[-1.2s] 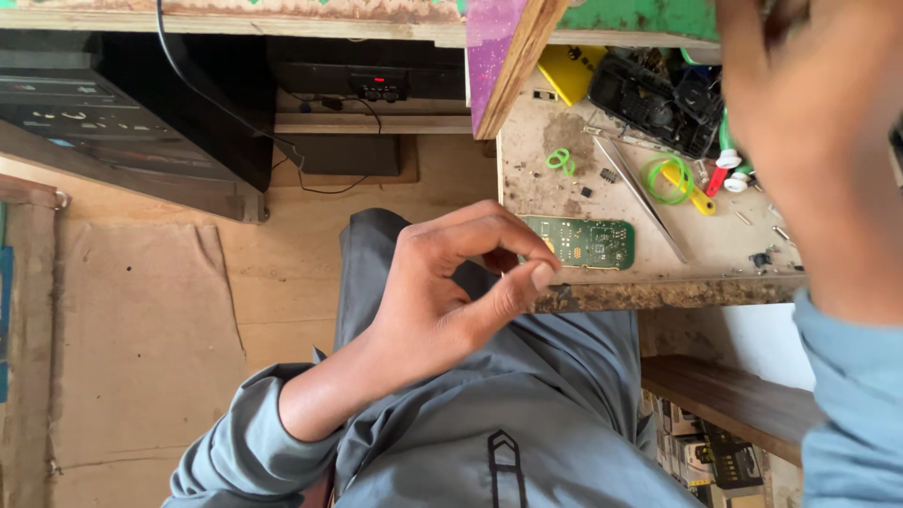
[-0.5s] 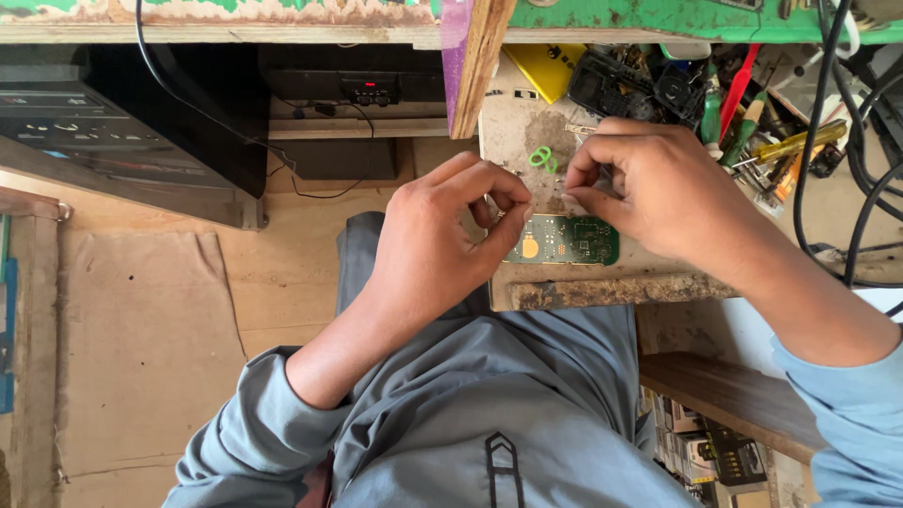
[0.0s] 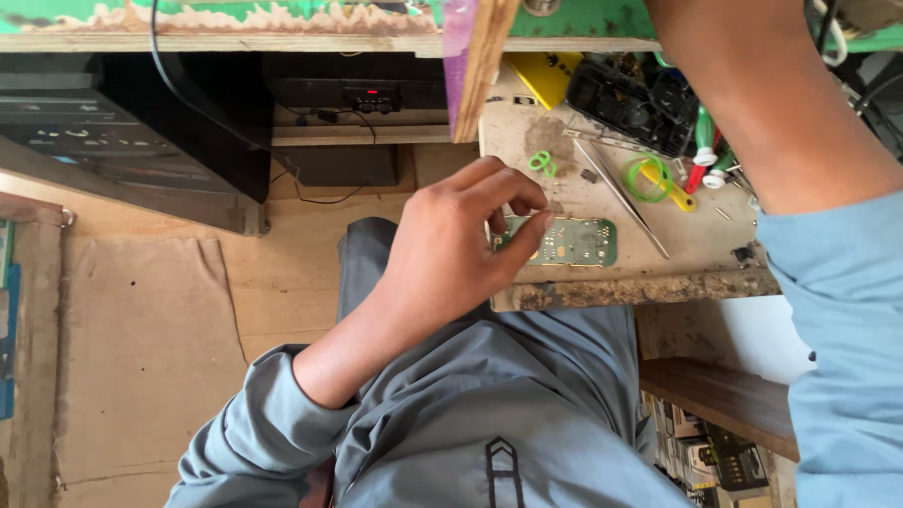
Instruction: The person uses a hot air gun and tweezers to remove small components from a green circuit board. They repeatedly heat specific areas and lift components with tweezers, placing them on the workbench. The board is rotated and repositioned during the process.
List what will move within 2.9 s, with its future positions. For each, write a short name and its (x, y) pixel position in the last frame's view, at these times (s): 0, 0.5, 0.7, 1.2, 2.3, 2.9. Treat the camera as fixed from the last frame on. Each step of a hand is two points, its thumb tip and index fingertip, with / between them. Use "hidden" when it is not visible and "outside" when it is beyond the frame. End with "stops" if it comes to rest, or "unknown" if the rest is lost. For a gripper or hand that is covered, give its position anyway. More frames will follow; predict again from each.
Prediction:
thin metal wire: (552, 210) (529, 178) (535, 169) (542, 172) (529, 178) (529, 181)
left hand: (544, 220)/(536, 206) (521, 187)/(521, 179) (518, 181)/(521, 176) (503, 172)/(511, 153) (493, 172)/(497, 155) (492, 175)/(490, 164)

